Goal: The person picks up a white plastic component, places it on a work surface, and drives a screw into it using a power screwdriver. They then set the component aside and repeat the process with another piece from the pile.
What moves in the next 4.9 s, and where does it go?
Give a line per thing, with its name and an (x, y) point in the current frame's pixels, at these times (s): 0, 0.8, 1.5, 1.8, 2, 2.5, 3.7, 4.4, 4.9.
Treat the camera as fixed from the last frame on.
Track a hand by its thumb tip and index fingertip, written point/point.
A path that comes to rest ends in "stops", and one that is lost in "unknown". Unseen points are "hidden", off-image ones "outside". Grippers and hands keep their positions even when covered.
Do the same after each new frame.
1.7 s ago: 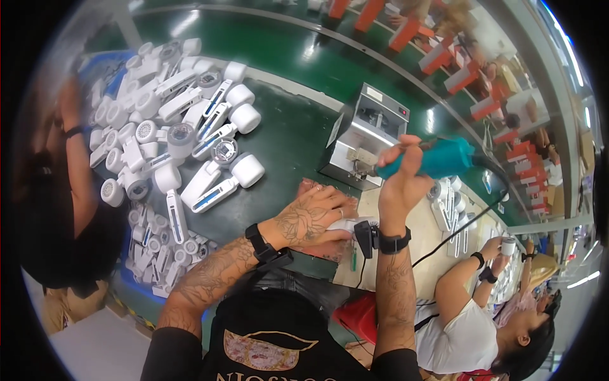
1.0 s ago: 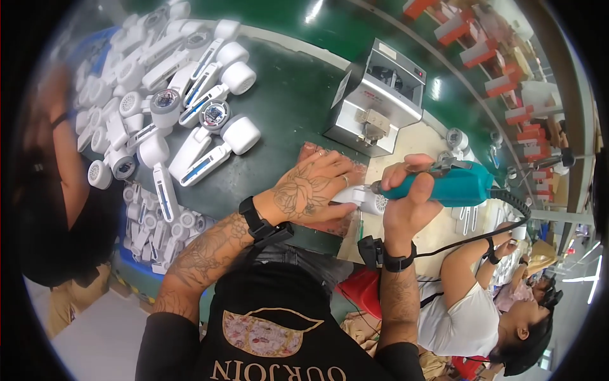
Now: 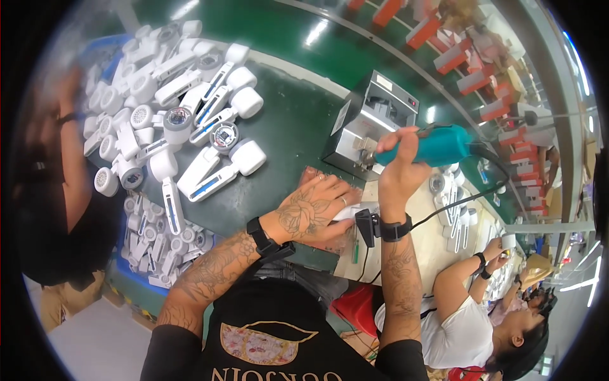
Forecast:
teal power screwdriver: (428, 148) (423, 217) (443, 264) (429, 276) (426, 278) (427, 282) (423, 288) (439, 255) (431, 148)
white plastic handheld fan: (350, 212) (353, 210) (362, 227) (301, 167) (196, 86) hidden hidden hidden hidden
white plastic handheld fan: hidden hidden hidden hidden hidden hidden (409, 198) (359, 219) (346, 215)
left hand: (347, 222)/(356, 196) (345, 218)/(358, 195) (342, 238)/(356, 215) (289, 188)/(289, 164) (191, 106)/(194, 90) (263, 104)/(270, 98) (397, 221)/(409, 202) (351, 226)/(353, 208) (349, 224)/(354, 198)
right hand: (414, 133)/(400, 132) (412, 214)/(399, 199) (437, 269)/(421, 241) (427, 286)/(412, 256) (429, 285)/(415, 259) (410, 290)/(404, 260) (403, 293)/(404, 267) (437, 266)/(414, 228) (416, 133)/(405, 129)

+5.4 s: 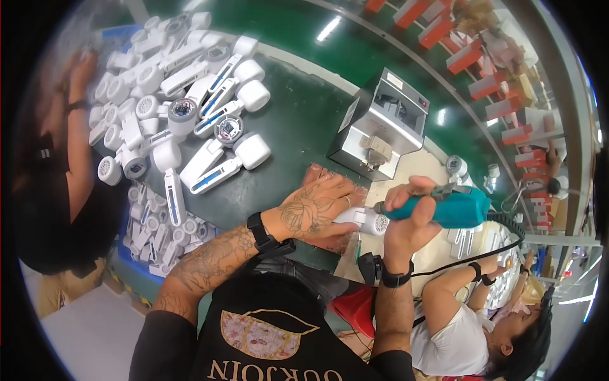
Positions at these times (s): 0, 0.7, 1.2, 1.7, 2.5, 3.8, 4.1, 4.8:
teal power screwdriver: (440, 208) (425, 211) (443, 178) (444, 188) (418, 227) (416, 295) (425, 308) (425, 280)
left hand: (352, 227)/(358, 198) (352, 227)/(356, 201) (352, 222)/(357, 197) (348, 218)/(360, 196) (348, 226)/(361, 199) (383, 203)/(384, 190) (416, 243)/(423, 223) (401, 227)/(406, 211)
right hand: (431, 200)/(413, 179) (414, 205)/(401, 194) (430, 167)/(416, 152) (431, 176)/(417, 165) (402, 220)/(393, 217) (401, 301)/(394, 270) (411, 317)/(407, 284) (413, 282)/(410, 259)

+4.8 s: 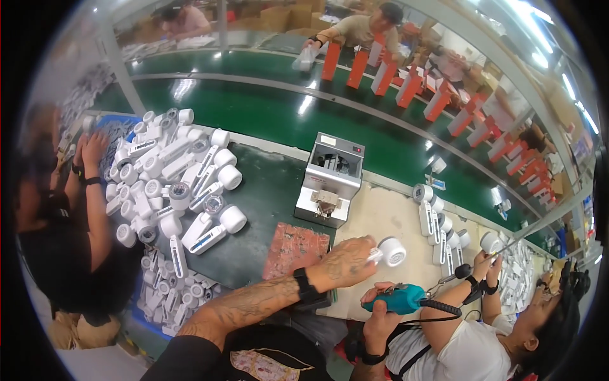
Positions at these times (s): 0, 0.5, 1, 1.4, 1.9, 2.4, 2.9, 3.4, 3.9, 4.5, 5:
teal power screwdriver: (396, 300) (383, 286) (387, 265) (367, 253) (367, 255) (374, 254) (386, 198) (355, 189) (367, 229) (367, 209) (356, 189)
white plastic handheld fan: (381, 254) (327, 258) (326, 259) (317, 259) (317, 261) (315, 255) (323, 252) (311, 253) (315, 254) (317, 252) (311, 251)
left hand: (369, 261)/(373, 247) (319, 269)/(324, 250) (324, 270)/(323, 252) (321, 268)/(320, 251) (320, 271)/(318, 255) (322, 266)/(319, 248) (321, 262)/(325, 239) (317, 264)/(318, 240) stops
right hand: (378, 302)/(379, 285) (371, 292)/(363, 275) (379, 270)/(367, 237) (362, 257)/(350, 231) (354, 257)/(350, 229) (356, 255)/(351, 230) (376, 186)/(363, 180) (337, 183)/(333, 187) (351, 222)/(347, 217) (346, 202)/(342, 205) (339, 181)/(337, 185)

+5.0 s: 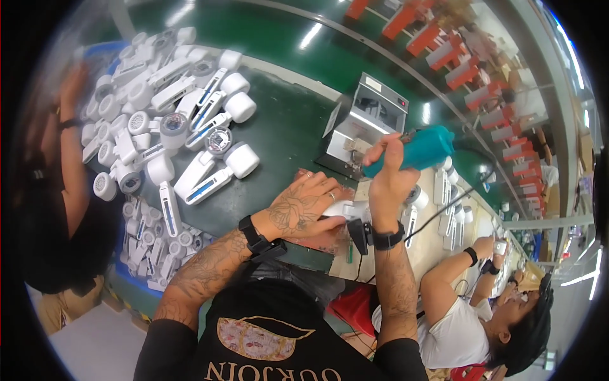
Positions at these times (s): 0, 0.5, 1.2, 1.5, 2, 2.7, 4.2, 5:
teal power screwdriver: (414, 152) (418, 219) (448, 256) (424, 265) (423, 283) (425, 291) (423, 202) (424, 186)
white plastic handheld fan: (344, 210) (346, 212) (348, 229) (132, 79) hidden hidden hidden hidden
white plastic handheld fan: (414, 211) (414, 211) (414, 211) (414, 211) (414, 211) (417, 221) (348, 213) (349, 213)
left hand: (341, 221)/(347, 195) (342, 218)/(352, 197) (333, 236)/(344, 220) (141, 91)/(130, 83) (253, 103)/(258, 93) (405, 223)/(401, 205) (343, 225)/(349, 196) (343, 222)/(348, 193)
right hand: (400, 139)/(390, 141) (408, 210)/(395, 196) (463, 254)/(443, 235) (439, 270)/(414, 244) (418, 291)/(403, 263) (414, 300)/(407, 269) (419, 203)/(401, 180) (407, 172)/(393, 165)

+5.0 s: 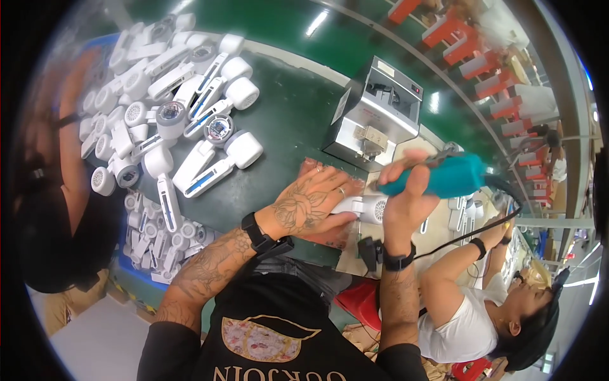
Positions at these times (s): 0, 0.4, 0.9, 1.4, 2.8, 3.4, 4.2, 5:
teal power screwdriver: (438, 179) (433, 140) (433, 217) (422, 221) (426, 297) (437, 287) (436, 232) (433, 234)
white plastic handheld fan: hidden (428, 185) (428, 185) (428, 185) (424, 195) (395, 211) (358, 227) (357, 230)
left hand: (349, 215)/(355, 184) (347, 217)/(357, 189) (343, 214)/(352, 190) (343, 215)/(359, 190) (434, 215)/(415, 197) (387, 221)/(392, 200) (354, 229)/(353, 210) (350, 234)/(347, 214)
right hand: (420, 163)/(404, 154) (415, 126)/(404, 124) (425, 216)/(408, 188) (405, 215)/(397, 206) (403, 298)/(408, 273) (422, 293)/(415, 260) (432, 235)/(413, 197) (426, 238)/(410, 197)

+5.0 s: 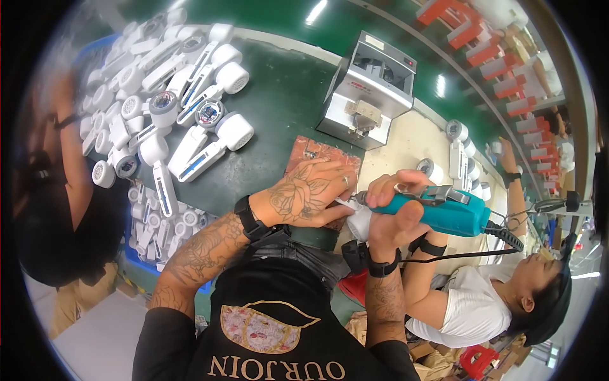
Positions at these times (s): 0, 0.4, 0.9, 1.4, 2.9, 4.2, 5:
teal power screwdriver: (430, 210) (429, 208) (450, 203) (425, 98) (438, 117) (422, 171) (418, 247)
white plastic handheld fan: (354, 211) (352, 210) (354, 192) (343, 180) (351, 179) (337, 178) (91, 76)
left hand: (347, 213)/(342, 194) (344, 213)/(342, 194) (350, 200)/(350, 179) (348, 193)/(354, 163) (345, 191)/(351, 162) (340, 189)/(349, 163) (99, 64)/(103, 59)
right hand: (420, 213)/(404, 170) (418, 213)/(401, 172) (448, 207)/(420, 155) (404, 86)/(394, 85) (416, 100)/(401, 95) (400, 165)/(391, 162) (421, 255)/(395, 218)

